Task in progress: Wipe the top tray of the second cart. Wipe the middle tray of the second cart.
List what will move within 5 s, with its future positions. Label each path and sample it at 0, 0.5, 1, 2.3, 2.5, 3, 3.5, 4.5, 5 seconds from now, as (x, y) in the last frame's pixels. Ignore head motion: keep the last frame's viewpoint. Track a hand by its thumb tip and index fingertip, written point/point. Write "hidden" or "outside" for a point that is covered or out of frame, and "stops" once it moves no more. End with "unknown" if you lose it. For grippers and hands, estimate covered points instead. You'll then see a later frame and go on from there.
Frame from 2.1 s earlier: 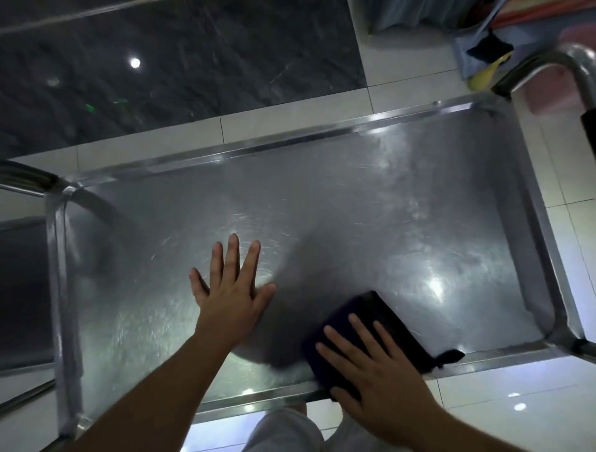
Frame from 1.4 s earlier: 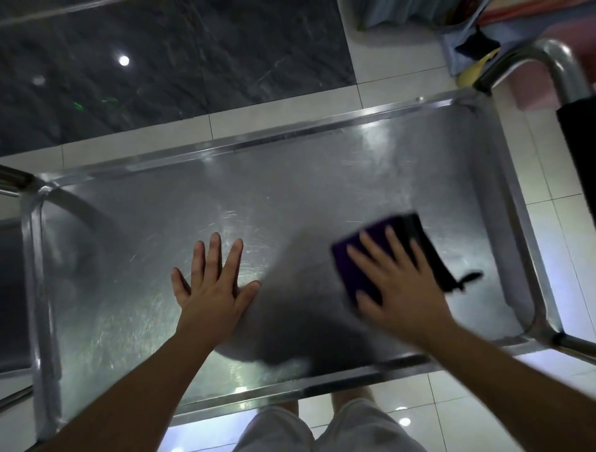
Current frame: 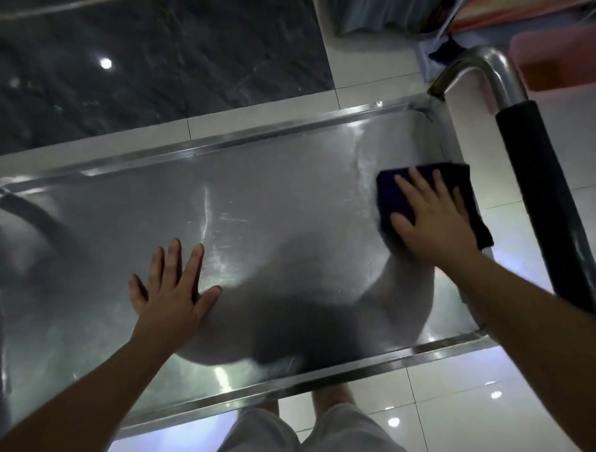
purple and black cleaning cloth: (430, 207) (442, 292) (380, 369) outside outside outside (196, 370) (143, 318) (118, 300)
left hand: (214, 285)/(195, 246) (214, 286)/(194, 247) (216, 286)/(197, 245) outside outside outside (163, 391)/(157, 370) (95, 409)/(84, 422) (97, 397)/(95, 396)
right hand: (396, 218)/(400, 181) (404, 312)/(417, 261) (364, 382)/(360, 359) outside outside outside (196, 356)/(192, 352) (118, 315)/(126, 310) (105, 310)/(103, 297)

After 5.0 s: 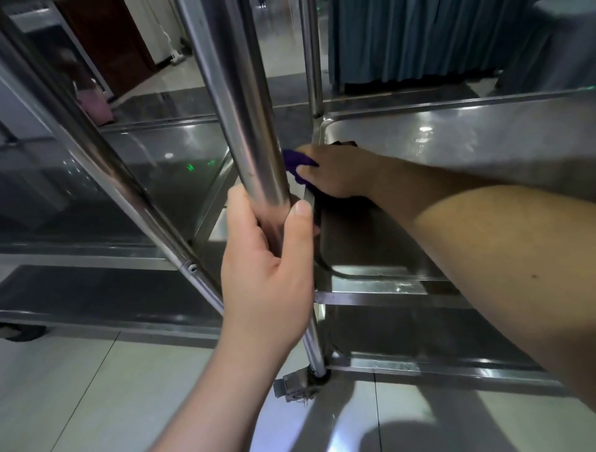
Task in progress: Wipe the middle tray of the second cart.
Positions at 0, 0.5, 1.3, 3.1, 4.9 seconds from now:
purple and black cleaning cloth: (321, 166) (362, 234) (442, 253) (390, 142) hidden
left hand: (301, 200)/(287, 211) (296, 201)/(286, 215) (302, 200)/(299, 210) (295, 197)/(280, 212) (314, 205)/(318, 221)
right hand: (299, 169)/(297, 162) (314, 251)/(299, 250) (396, 257)/(373, 231) (367, 139)/(370, 141) unknown

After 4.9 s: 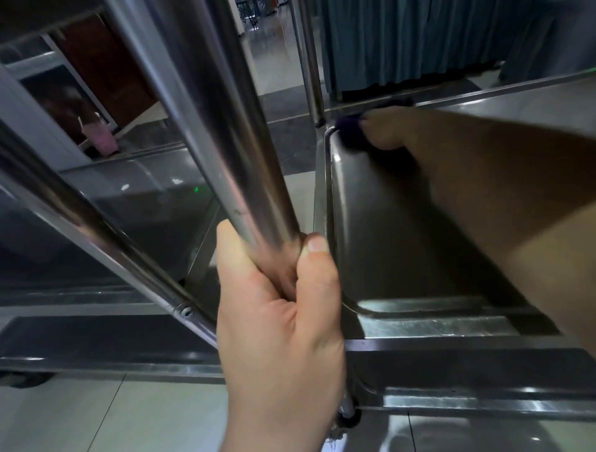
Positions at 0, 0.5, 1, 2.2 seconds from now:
purple and black cleaning cloth: hidden hidden (327, 158) outside

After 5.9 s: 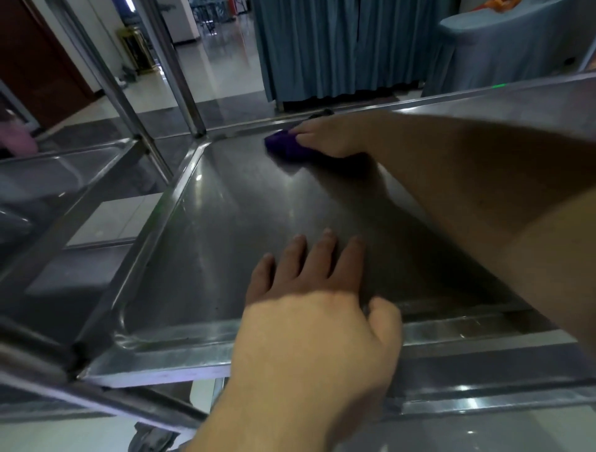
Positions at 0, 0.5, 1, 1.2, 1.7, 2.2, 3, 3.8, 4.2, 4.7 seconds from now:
purple and black cleaning cloth: hidden hidden (442, 187) (494, 252) outside outside outside outside outside outside
left hand: (375, 303)/(359, 257) (370, 302)/(356, 256) (376, 290)/(363, 234) (375, 291)/(361, 232) (392, 299)/(364, 233) (467, 269)/(433, 222) outside/(551, 194) outside/(552, 185) outside/(551, 186) outside/(553, 185)

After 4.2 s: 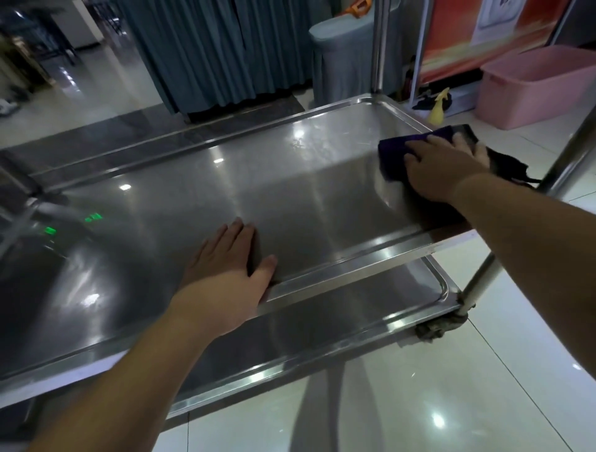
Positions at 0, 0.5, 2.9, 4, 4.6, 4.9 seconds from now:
purple and black cleaning cloth: (440, 158) (340, 152) (239, 152) (443, 186) (352, 247) (354, 247)
right hand: (410, 156)/(411, 142) (318, 158)/(319, 149) (235, 155)/(226, 143) (427, 187)/(432, 179) (337, 271)/(341, 250) (334, 271)/(341, 252)

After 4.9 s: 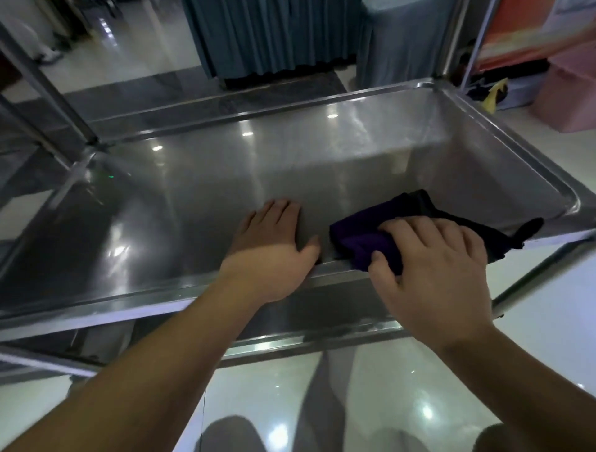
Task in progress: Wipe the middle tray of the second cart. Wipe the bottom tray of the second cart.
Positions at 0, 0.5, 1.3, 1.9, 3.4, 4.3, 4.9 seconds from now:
purple and black cleaning cloth: (405, 233) (392, 242) (255, 371) (187, 359) (162, 279) (295, 295) (153, 310)
left hand: (314, 234)/(297, 198) (316, 234)/(295, 194) (181, 324)/(201, 295) (108, 416)/(125, 392) (70, 364)/(66, 356) (71, 366)/(65, 360) (66, 369)/(64, 361)
right hand: (383, 253)/(389, 236) (371, 276)/(386, 236) (237, 369)/(256, 347) (166, 348)/(188, 351) (140, 290)/(145, 271) (279, 295)/(294, 281) (138, 318)/(139, 302)

